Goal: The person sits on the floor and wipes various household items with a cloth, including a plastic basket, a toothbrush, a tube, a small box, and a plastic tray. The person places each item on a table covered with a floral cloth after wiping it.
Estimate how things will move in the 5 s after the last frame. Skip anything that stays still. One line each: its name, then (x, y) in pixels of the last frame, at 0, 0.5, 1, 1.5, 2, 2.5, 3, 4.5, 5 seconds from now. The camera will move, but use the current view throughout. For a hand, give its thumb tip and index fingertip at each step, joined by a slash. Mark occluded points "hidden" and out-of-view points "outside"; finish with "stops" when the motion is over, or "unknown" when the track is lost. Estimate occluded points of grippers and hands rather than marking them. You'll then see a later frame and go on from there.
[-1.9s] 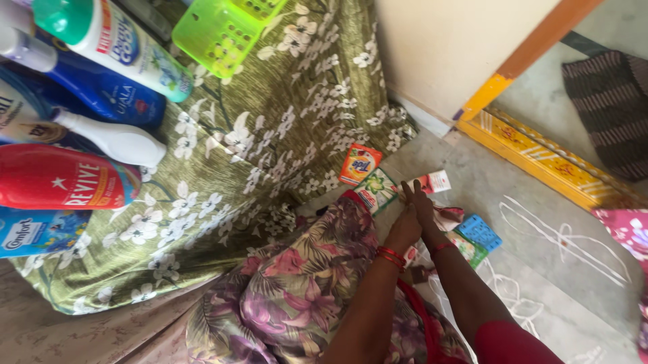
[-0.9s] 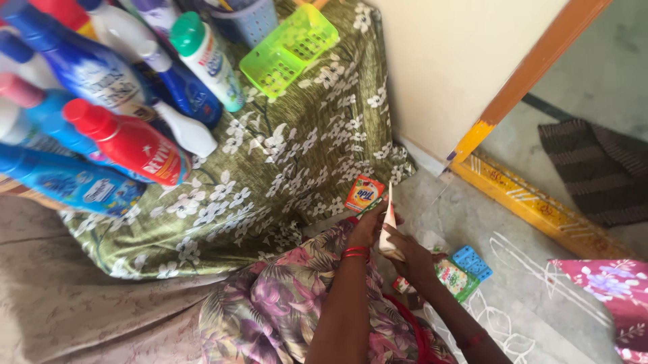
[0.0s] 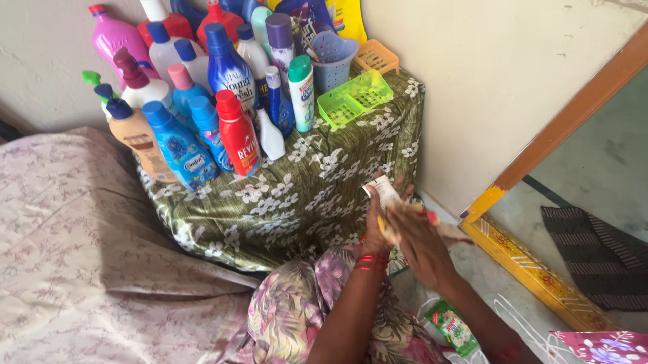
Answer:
white and red tube: (385, 196) (380, 189) (391, 202) (413, 233) (395, 204) (398, 205) (388, 198) (398, 228) (385, 204)
cream, red and yellow wiping cloth: (430, 224) (391, 206) (408, 228) (409, 187) (403, 189) (401, 187) (392, 192) (395, 195) (422, 187)
left hand: (367, 190)/(382, 173) (360, 188)/(380, 172) (375, 194)/(370, 176) (406, 200)/(420, 196) (380, 190)/(394, 184) (383, 192)/(394, 185) (369, 188)/(381, 180) (386, 190)/(347, 174) (390, 196)/(394, 194)
right hand: (400, 239)/(393, 212) (389, 209)/(395, 182) (405, 239)/(417, 207) (406, 192)/(414, 162) (395, 194)/(416, 166) (403, 205)/(405, 180) (396, 203)/(397, 182) (405, 206)/(398, 205) (440, 190)/(430, 197)

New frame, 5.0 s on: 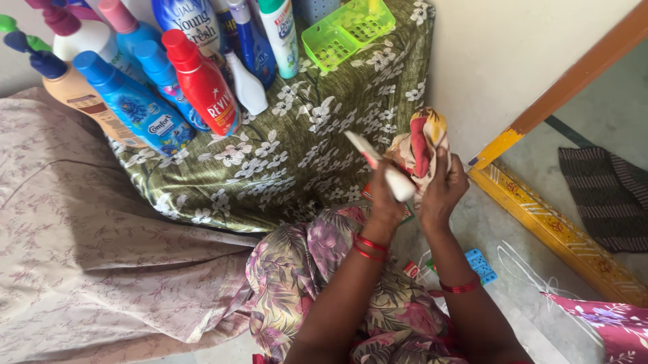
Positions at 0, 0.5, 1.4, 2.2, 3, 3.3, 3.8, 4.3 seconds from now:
white and red tube: (381, 167) (363, 162) (401, 135) (398, 162) (332, 104) (285, 82) (286, 69) (274, 67)
cream, red and yellow wiping cloth: (422, 147) (402, 171) (401, 153) (412, 135) (337, 147) (312, 120) (299, 105) (293, 100)
left hand: (387, 157)/(391, 154) (370, 161)/(390, 150) (392, 159)/(405, 154) (392, 161)/(385, 140) (325, 145)/(318, 129) (279, 108)/(279, 101) (278, 98)/(271, 90) (285, 107)/(269, 94)
right hand: (443, 151)/(432, 159) (412, 188)/(413, 180) (401, 164)/(415, 131) (419, 145)/(413, 135) (344, 146)/(345, 137) (303, 123)/(319, 110) (292, 112)/(301, 90) (292, 101)/(295, 86)

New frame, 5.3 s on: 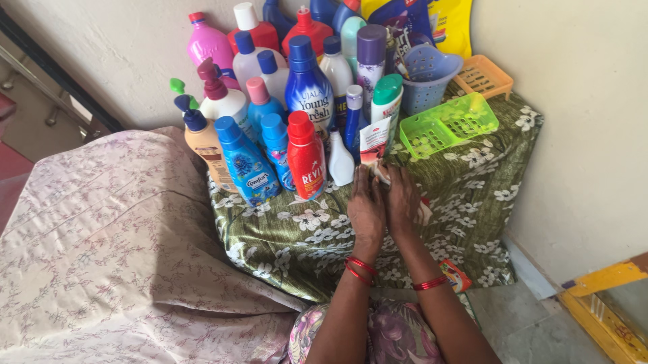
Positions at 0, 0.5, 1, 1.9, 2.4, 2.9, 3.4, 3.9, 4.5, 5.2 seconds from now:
white and red tube: (374, 145) (374, 145) (360, 146) stops
cream, red and yellow wiping cloth: (384, 174) (384, 176) (420, 195) (541, 361) outside outside outside outside (633, 331) (475, 309)
blue plastic soap box: outside outside outside outside outside outside outside (559, 354) (581, 301) (496, 278)
left hand: (374, 178)/(361, 166) (377, 180)/(364, 170) (414, 203)/(413, 188) (517, 361)/(520, 340) outside outside outside (526, 329)/(519, 350) (543, 290)/(536, 277) (483, 286)/(490, 261)
right hand: (380, 180)/(388, 163) (382, 181)/(391, 165) (419, 207)/(427, 188) outside/(540, 349) outside outside outside outside/(556, 360) (646, 336)/outside (492, 310)/(501, 274)

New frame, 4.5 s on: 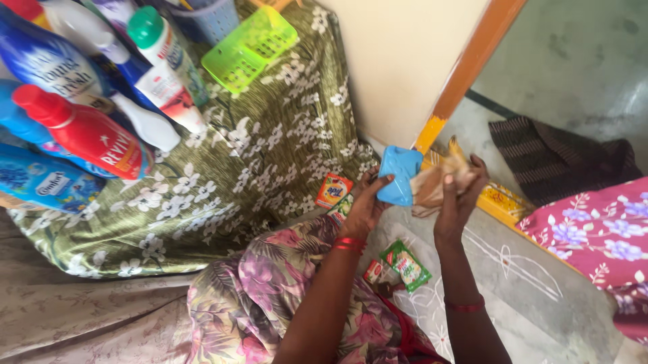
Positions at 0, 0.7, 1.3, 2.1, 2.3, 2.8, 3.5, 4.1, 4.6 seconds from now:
cream, red and yellow wiping cloth: (441, 180) (322, 224) (305, 200) (368, 193) (344, 191) (340, 204) (359, 199) (360, 195) (352, 194)
blue plastic soap box: (400, 176) (280, 214) (268, 238) (287, 254) (268, 245) (261, 239) (261, 240) (266, 248) (263, 255)
left hand: (389, 177)/(385, 167) (330, 199)/(333, 174) (330, 198)/(333, 178) (345, 204)/(335, 186) (316, 198)/(321, 181) (302, 192)/(317, 186) (328, 206)/(315, 188) (337, 203)/(324, 200) (332, 203)/(321, 193)
right hand: (447, 180)/(466, 161) (332, 219)/(331, 184) (311, 194)/(313, 171) (352, 149)/(355, 144) (339, 155)/(345, 140) (347, 159)/(341, 151) (363, 175)/(364, 161) (308, 206)/(303, 192) (311, 203)/(306, 184)

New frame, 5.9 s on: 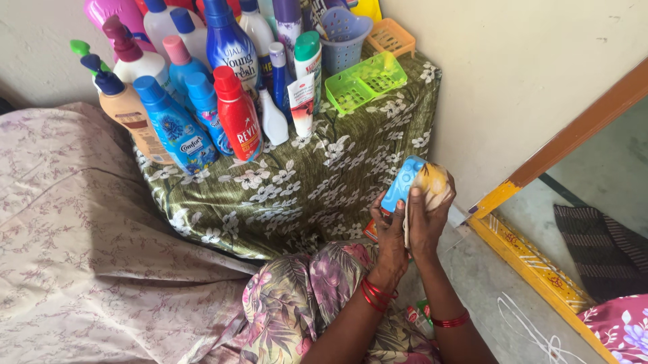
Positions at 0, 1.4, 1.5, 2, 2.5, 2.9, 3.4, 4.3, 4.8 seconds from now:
cream, red and yellow wiping cloth: (430, 188) (407, 197) (415, 195) (405, 205) (402, 240) (425, 221) (428, 167) (418, 113) (415, 120)
blue plastic soap box: (403, 185) (397, 189) (394, 190) (379, 186) (377, 188) (413, 158) (421, 110) (408, 70) (410, 73)
left hand: (399, 206)/(389, 195) (390, 205)/(387, 193) (387, 204)/(384, 200) (372, 202)/(392, 191) (363, 193)/(366, 188) (405, 160)/(395, 159) (390, 122)/(376, 112) (338, 119)/(338, 113) (339, 122)/(339, 116)
right hand: (423, 190)/(441, 173) (405, 207)/(413, 187) (417, 201)/(423, 182) (411, 209)/(428, 187) (411, 215)/(410, 206) (429, 181)/(427, 173) (438, 121)/(433, 125) (423, 76)/(426, 76) (427, 85)/(431, 86)

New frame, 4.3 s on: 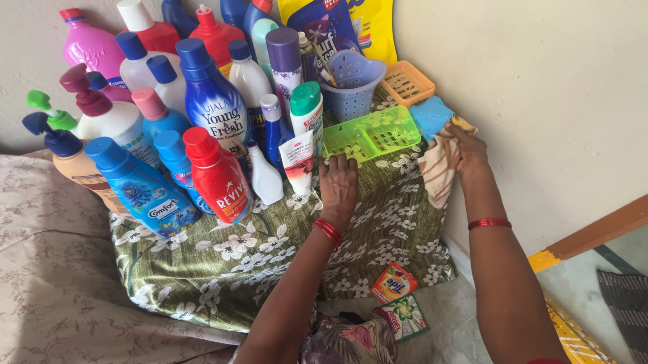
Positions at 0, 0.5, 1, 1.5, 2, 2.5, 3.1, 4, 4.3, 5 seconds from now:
cream, red and yellow wiping cloth: (441, 165) (438, 173) (443, 182) (438, 185) (448, 186) (412, 204) (434, 174) (434, 113) (431, 110) (453, 191)
blue plastic soap box: (432, 117) (434, 120) (440, 118) (445, 120) (440, 121) (440, 121) (423, 118) (413, 135) stops
lime green plastic tray: (371, 136) (372, 139) (376, 137) (376, 137) (378, 139) (377, 151) (370, 148) (360, 156) stops
left hand: (348, 172)/(348, 164) (348, 174)/(349, 166) (371, 207)/(378, 191) (391, 240)/(382, 221) (372, 222)/(365, 203) (351, 202)/(344, 173) (349, 185)/(339, 185) (350, 188)/(338, 173) (345, 186)/(339, 176) (353, 192)/(340, 162)
right hand: (449, 124)/(453, 124) (454, 136)/(459, 135) (450, 147)/(469, 132) (447, 150)/(467, 133) (388, 165)/(380, 158) (399, 171)/(400, 151) (434, 140)/(450, 121) (363, 95)/(360, 88) (360, 91)/(361, 89) (414, 156)/(410, 135)

